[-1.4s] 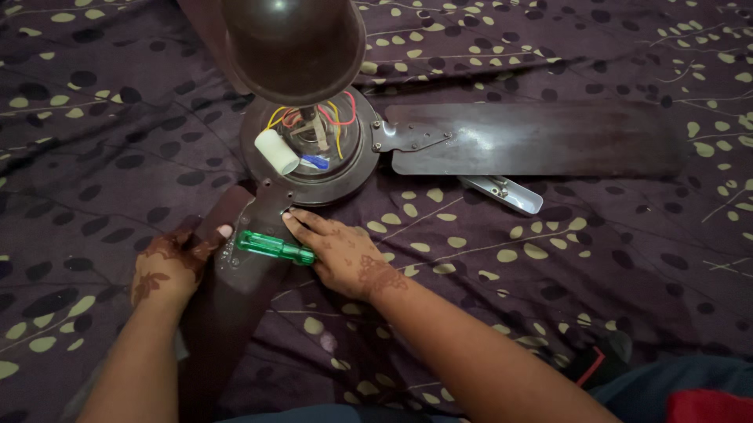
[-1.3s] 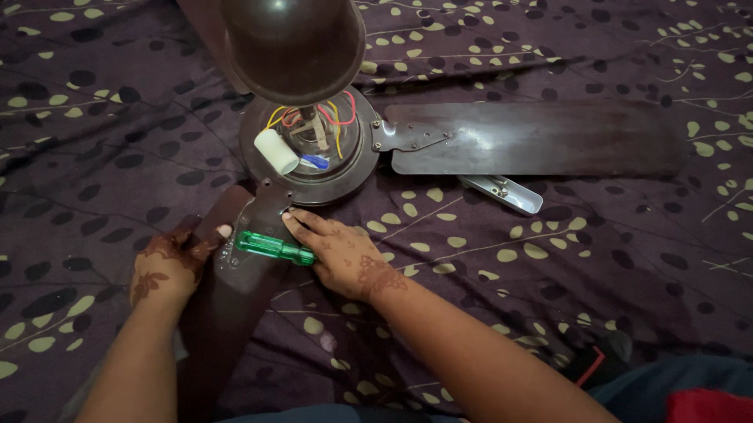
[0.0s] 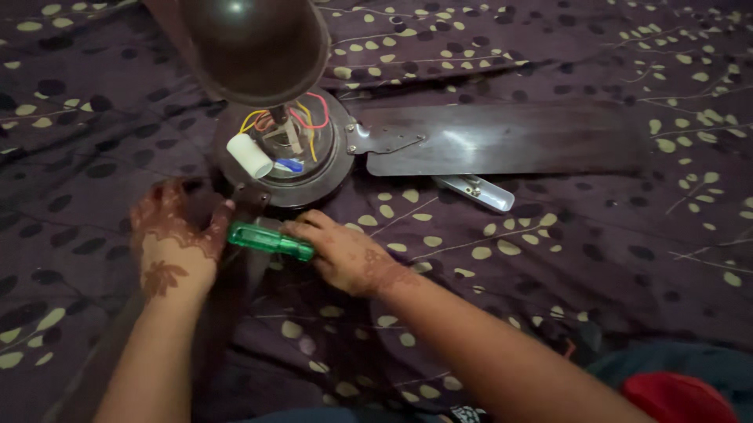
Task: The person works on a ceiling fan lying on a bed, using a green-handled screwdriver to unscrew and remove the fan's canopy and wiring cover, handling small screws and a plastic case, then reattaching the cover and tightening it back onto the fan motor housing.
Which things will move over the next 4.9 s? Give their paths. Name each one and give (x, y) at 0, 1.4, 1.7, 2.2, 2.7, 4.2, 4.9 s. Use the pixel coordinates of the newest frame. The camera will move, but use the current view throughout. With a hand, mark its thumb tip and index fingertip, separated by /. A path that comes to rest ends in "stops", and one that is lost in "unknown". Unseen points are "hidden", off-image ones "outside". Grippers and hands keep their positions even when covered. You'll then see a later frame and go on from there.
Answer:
green-handled screwdriver: (286, 246) (354, 217) (355, 217) (336, 228) (372, 239) (204, 218) (223, 222)
brown fan blade: (206, 311) (203, 266) (203, 266) (203, 266) (203, 266) (203, 266) (208, 285)
small metal screw: hidden hidden hidden (449, 197) (409, 220) (252, 221) (265, 228)
left hand: (231, 204)/(181, 176) (340, 209)/(308, 183) (343, 208)/(313, 185) (329, 195)/(310, 175) (409, 232)/(402, 204) (242, 221)/(238, 215) (258, 225)/(254, 223)
right hand: (318, 263)/(284, 226) (475, 209)/(462, 202) (479, 212)/(467, 205) (459, 196)/(455, 192) (423, 224)/(416, 220) (339, 251)/(325, 223) (287, 284)/(274, 237)

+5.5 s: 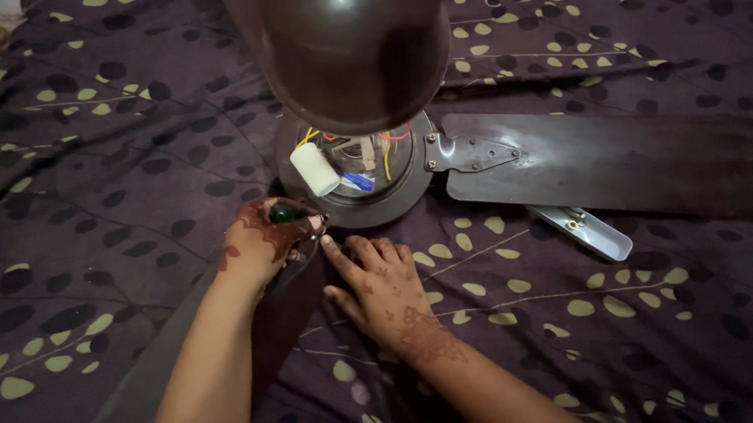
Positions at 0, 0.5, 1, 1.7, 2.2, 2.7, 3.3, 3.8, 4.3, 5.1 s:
green-handled screwdriver: (282, 214) (292, 211) (293, 211) (295, 212) (245, 227) (238, 198) (288, 191) (299, 185) (305, 192) (281, 181)
brown fan blade: (261, 329) (259, 326) (260, 327) (261, 331) (252, 325) (258, 329) (238, 332) (231, 330) (232, 329) (265, 329)
small metal screw: (324, 220) (326, 219) hidden hidden (323, 218) (325, 217) (325, 215) (323, 215) (319, 213) (311, 211)
left hand: (317, 222)/(310, 219) (318, 221)/(305, 216) (321, 221)/(307, 212) (318, 217)/(305, 215) (226, 146)/(245, 160) (144, 156)/(208, 167) (229, 133)/(271, 148) (304, 152)/(282, 129) (283, 157)/(284, 124) (276, 159)/(233, 135)

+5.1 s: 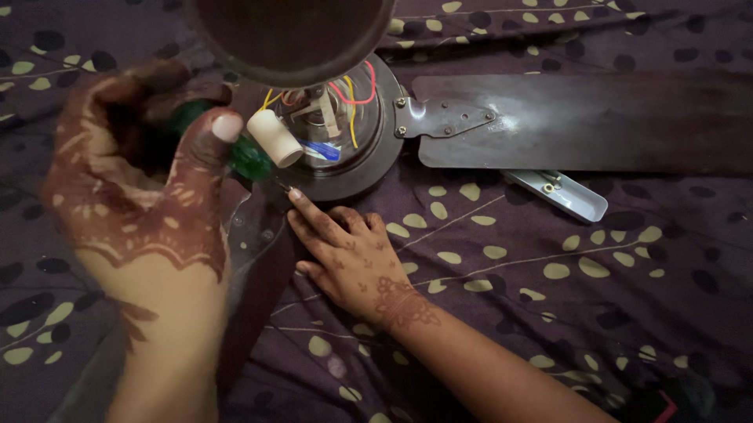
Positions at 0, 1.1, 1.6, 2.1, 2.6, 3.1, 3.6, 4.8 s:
green-handled screwdriver: (239, 153) (242, 155) (239, 165) (240, 165) (232, 168) (250, 160) (244, 168) (236, 159)
left hand: (230, 128)/(181, 103) (208, 136)/(209, 93) (235, 137)/(212, 119) (206, 145)/(215, 119) (196, 131)/(208, 147) (255, 152)/(224, 111) (234, 138)/(220, 130) (252, 138)/(196, 139)

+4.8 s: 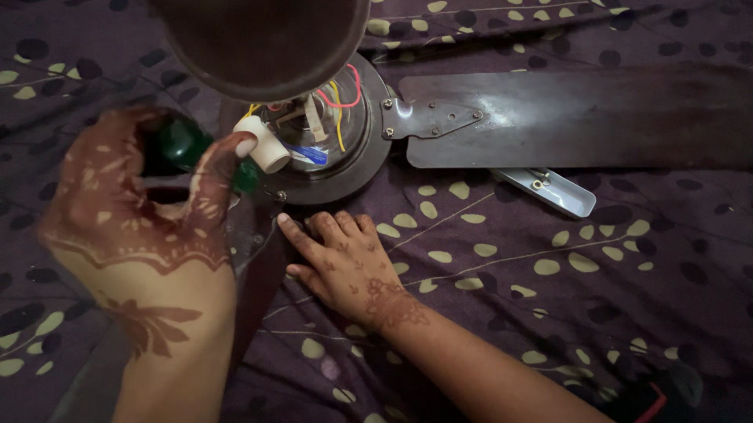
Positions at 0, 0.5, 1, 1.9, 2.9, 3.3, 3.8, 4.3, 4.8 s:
left hand: (240, 142)/(183, 145) (194, 130)/(185, 76) (254, 151)/(236, 136) (234, 146)/(205, 140) (199, 146)/(189, 120) (219, 147)/(195, 128) (204, 133)/(207, 120) (181, 146)/(175, 134) (203, 150)/(140, 135)

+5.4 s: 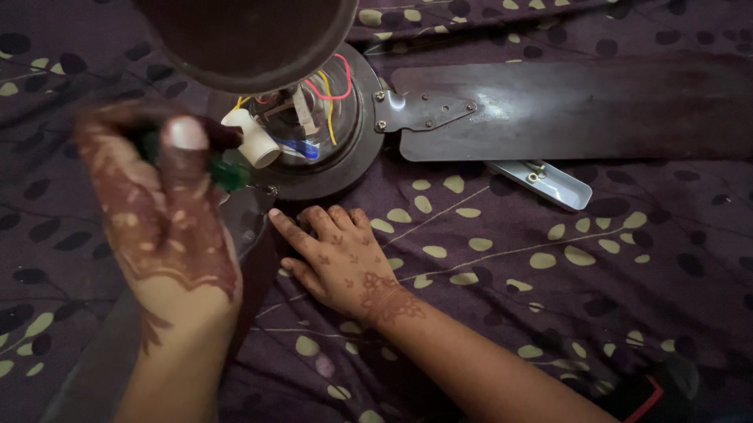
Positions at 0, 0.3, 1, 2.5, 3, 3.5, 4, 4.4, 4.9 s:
green-handled screwdriver: (218, 172) (214, 157) (213, 158) (222, 149) (218, 145) (221, 160) (220, 168) (221, 166) (229, 159)
left hand: (178, 136)/(157, 127) (182, 124)/(142, 121) (191, 148)/(177, 116) (198, 155)/(171, 111) (182, 131)/(181, 118) (185, 145)/(190, 129) (222, 120)/(192, 109) (182, 132)/(174, 108) (224, 131)/(195, 110)

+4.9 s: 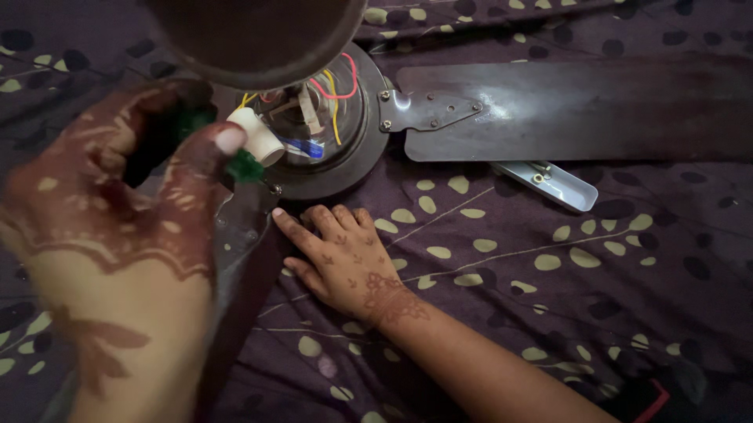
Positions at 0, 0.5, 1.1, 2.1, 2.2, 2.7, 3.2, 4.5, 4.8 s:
green-handled screwdriver: (233, 157) (221, 162) (239, 183) (372, 174) (382, 179) (415, 190) (391, 184) (367, 194) (368, 195)
brown fan blade: (219, 305) (217, 308) (212, 307) (185, 280) stops
small plastic screw case: (548, 184) (548, 184) (548, 184) (548, 184) (548, 184) (550, 181) (503, 218) stops
left hand: (228, 129)/(199, 108) (184, 141)/(201, 114) (183, 150)/(183, 128) (298, 155)/(282, 119) (316, 163)/(288, 126) (366, 173)/(341, 154) (345, 160)/(322, 142) (338, 149)/(316, 131) (339, 151)/(319, 129)
right hand: (289, 263)/(277, 211) (291, 263)/(279, 210) (290, 263)/(277, 210) (523, 192)/(516, 183) (544, 182)/(536, 172) (519, 188)/(513, 172) (479, 231)/(471, 208) (459, 183)/(458, 171) (455, 191)/(453, 169)

